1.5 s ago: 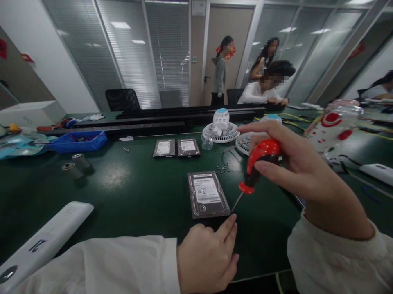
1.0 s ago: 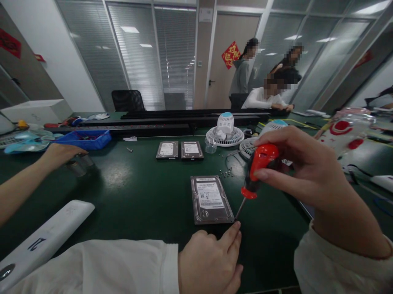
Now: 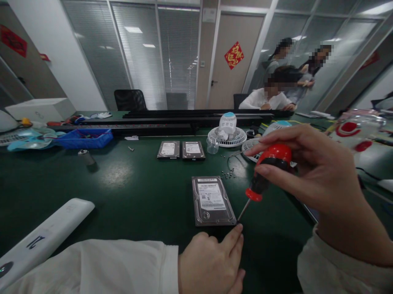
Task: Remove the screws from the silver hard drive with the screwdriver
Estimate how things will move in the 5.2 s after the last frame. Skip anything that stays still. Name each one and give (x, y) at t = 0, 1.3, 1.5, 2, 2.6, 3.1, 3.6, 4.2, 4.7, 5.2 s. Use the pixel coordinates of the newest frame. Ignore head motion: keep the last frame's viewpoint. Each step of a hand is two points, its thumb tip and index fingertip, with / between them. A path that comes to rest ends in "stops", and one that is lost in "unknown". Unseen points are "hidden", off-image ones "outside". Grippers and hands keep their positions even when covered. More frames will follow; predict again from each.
red and black screwdriver: (259, 183) (256, 186) (253, 184) (257, 186) (263, 191) (264, 188) (266, 191) (257, 187) (264, 188) (261, 188)
left hand: (247, 277)/(244, 234) (244, 274)/(242, 235) stops
right hand: (256, 168)/(260, 144) (250, 171)/(248, 150) (256, 165)/(244, 139) (262, 162)/(247, 137) (257, 165)/(248, 140) (261, 161)/(252, 139) (274, 158)/(253, 140) (263, 165)/(263, 145) (273, 164)/(260, 144) (272, 163)/(256, 135)

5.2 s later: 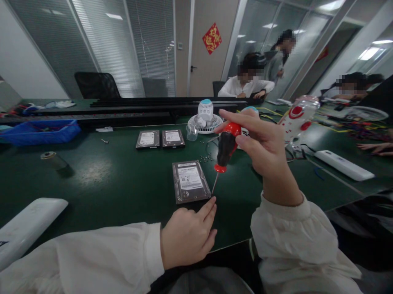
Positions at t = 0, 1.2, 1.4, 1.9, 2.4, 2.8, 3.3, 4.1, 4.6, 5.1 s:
right hand: (230, 137)/(218, 114) (228, 142)/(220, 123) (221, 144)/(222, 120) (220, 144)/(220, 122) (221, 142)/(221, 125) (225, 138)/(217, 122) (230, 136)/(235, 123) (224, 139)/(218, 122) (225, 135)/(225, 128) (222, 138)/(221, 112)

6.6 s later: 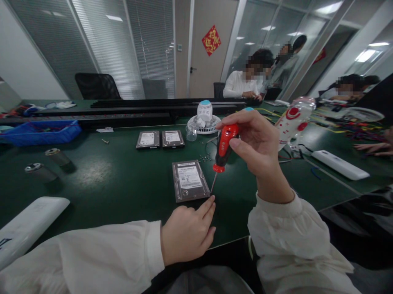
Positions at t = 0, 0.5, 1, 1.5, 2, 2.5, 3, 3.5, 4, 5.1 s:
left hand: (214, 229)/(216, 204) (214, 228)/(216, 203) (215, 229)/(216, 204) (215, 229)/(216, 204) (216, 202)/(216, 217) (217, 202)/(216, 217) (219, 208)/(218, 212) (214, 209)/(216, 211) stops
right hand: (229, 141)/(225, 125) (230, 139)/(224, 118) (236, 139)/(227, 131) (230, 133)/(226, 131) (233, 130)/(223, 124) (228, 136)/(218, 120) (222, 142)/(226, 110) (232, 135)/(217, 118) (231, 137)/(214, 122) (227, 137)/(221, 120)

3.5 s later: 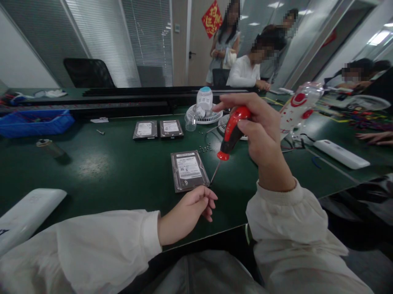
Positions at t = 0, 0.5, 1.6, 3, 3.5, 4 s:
left hand: (214, 198)/(216, 200) (214, 199)/(216, 201) (216, 200)/(217, 202) (211, 218)/(224, 210) (211, 218)/(224, 210) (213, 216)/(225, 206)
right hand: (235, 119)/(219, 100) (234, 121)/(216, 105) (230, 122)/(224, 102) (225, 128)/(228, 95) (222, 135)/(230, 113) (227, 139)/(223, 108)

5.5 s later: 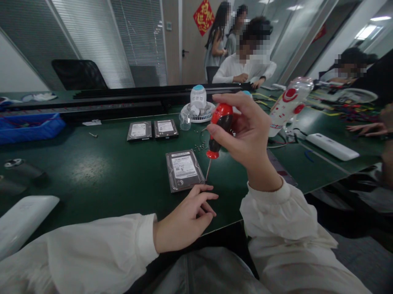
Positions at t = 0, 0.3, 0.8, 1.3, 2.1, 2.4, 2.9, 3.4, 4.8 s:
red and black screwdriver: (215, 145) (219, 141) (238, 162) (228, 178) (225, 170) stops
left hand: (211, 214)/(222, 201) (211, 213)/(221, 200) (210, 223)/(229, 213) (215, 241)/(230, 241) stops
right hand: (207, 128)/(213, 99) (218, 117)/(229, 91) (239, 170)/(254, 175) (226, 185)/(230, 183) (209, 180)/(208, 184) (209, 181)/(206, 185) (209, 183)/(207, 186) (209, 183)/(207, 186) (206, 146)/(207, 149)

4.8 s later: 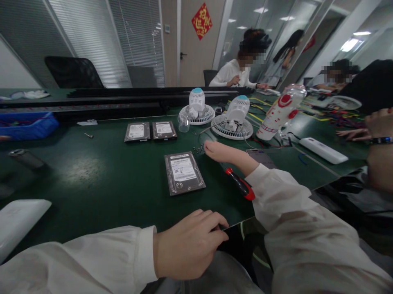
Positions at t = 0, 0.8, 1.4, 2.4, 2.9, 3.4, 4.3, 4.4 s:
red and black screwdriver: (235, 179) (235, 179) (222, 179) (244, 159) (220, 125) (219, 129) (216, 138) (215, 139)
silver hard drive with white label: (184, 173) (184, 173) (184, 173) (185, 171) (187, 182) stops
left hand: (215, 244)/(228, 242) (215, 243)/(227, 242) (209, 215)/(216, 202) (187, 193)/(195, 179) (191, 208)/(197, 192) (191, 211)/(197, 193) (202, 212)/(209, 191) (202, 212)/(208, 191)
right hand: (205, 149)/(206, 151) (204, 148)/(204, 150) (220, 189)/(228, 182) (250, 164)/(264, 146) (229, 117)/(236, 85) unknown

